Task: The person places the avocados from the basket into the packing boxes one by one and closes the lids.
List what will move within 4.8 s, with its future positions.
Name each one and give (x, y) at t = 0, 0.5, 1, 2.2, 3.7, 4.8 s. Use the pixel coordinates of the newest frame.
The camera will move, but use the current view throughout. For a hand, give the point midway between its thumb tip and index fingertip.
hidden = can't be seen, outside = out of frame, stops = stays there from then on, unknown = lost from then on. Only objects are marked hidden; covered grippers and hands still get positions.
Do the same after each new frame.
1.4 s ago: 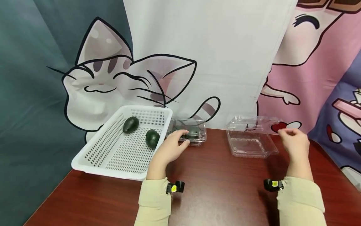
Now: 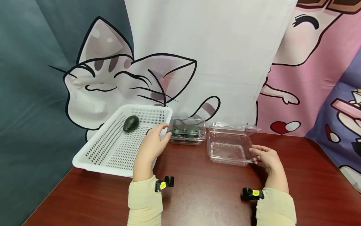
dark green avocado: (149, 132) (149, 132) (149, 132) (157, 135) (157, 116) (181, 109)
left hand: (169, 129) (167, 125) (155, 93) (156, 134) (158, 112) (178, 107)

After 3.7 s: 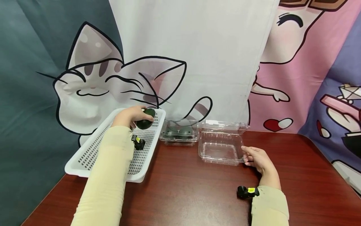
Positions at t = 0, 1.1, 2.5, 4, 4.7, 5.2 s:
dark green avocado: (146, 119) (166, 111) (194, 118) (206, 140) (211, 141) (214, 142)
left hand: (149, 114) (168, 109) (196, 118) (208, 140) (213, 139) (219, 134)

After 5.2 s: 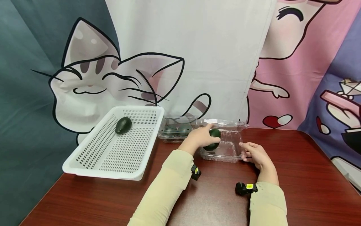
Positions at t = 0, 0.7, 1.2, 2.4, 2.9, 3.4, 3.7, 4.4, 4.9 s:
dark green avocado: (212, 139) (215, 142) (213, 143) (212, 148) stops
left hand: (217, 132) (217, 140) (217, 139) (218, 141) (217, 140) (205, 133) (185, 119) (133, 112) (127, 121)

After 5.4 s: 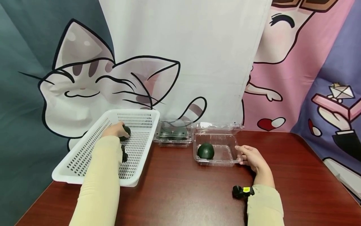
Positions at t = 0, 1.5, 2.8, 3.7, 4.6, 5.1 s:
dark green avocado: (125, 132) (140, 114) (170, 117) (178, 123) (192, 139) (204, 143)
left hand: (125, 131) (143, 113) (173, 114) (179, 122) (195, 140) (207, 142)

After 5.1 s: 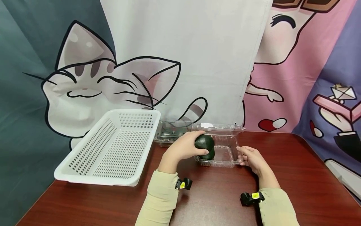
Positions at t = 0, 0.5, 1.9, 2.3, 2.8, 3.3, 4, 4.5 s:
clear plastic clamshell box: (218, 146) (219, 146) (223, 152) (223, 153) (218, 139) (217, 141) stops
dark green avocado: (204, 144) (209, 143) (221, 138) (224, 139) (228, 145) (228, 147) (229, 150) (228, 152)
left hand: (207, 143) (211, 142) (223, 137) (229, 137) (231, 143) (231, 146) (230, 149) (230, 151)

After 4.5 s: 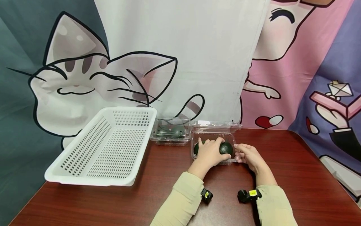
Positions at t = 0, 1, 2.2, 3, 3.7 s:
clear plastic clamshell box: (214, 140) (214, 141) (214, 144) stops
left hand: (228, 149) (228, 149) (195, 125) (201, 145) (202, 146)
right hand: (236, 149) (236, 148) (236, 149) (240, 159) (239, 160)

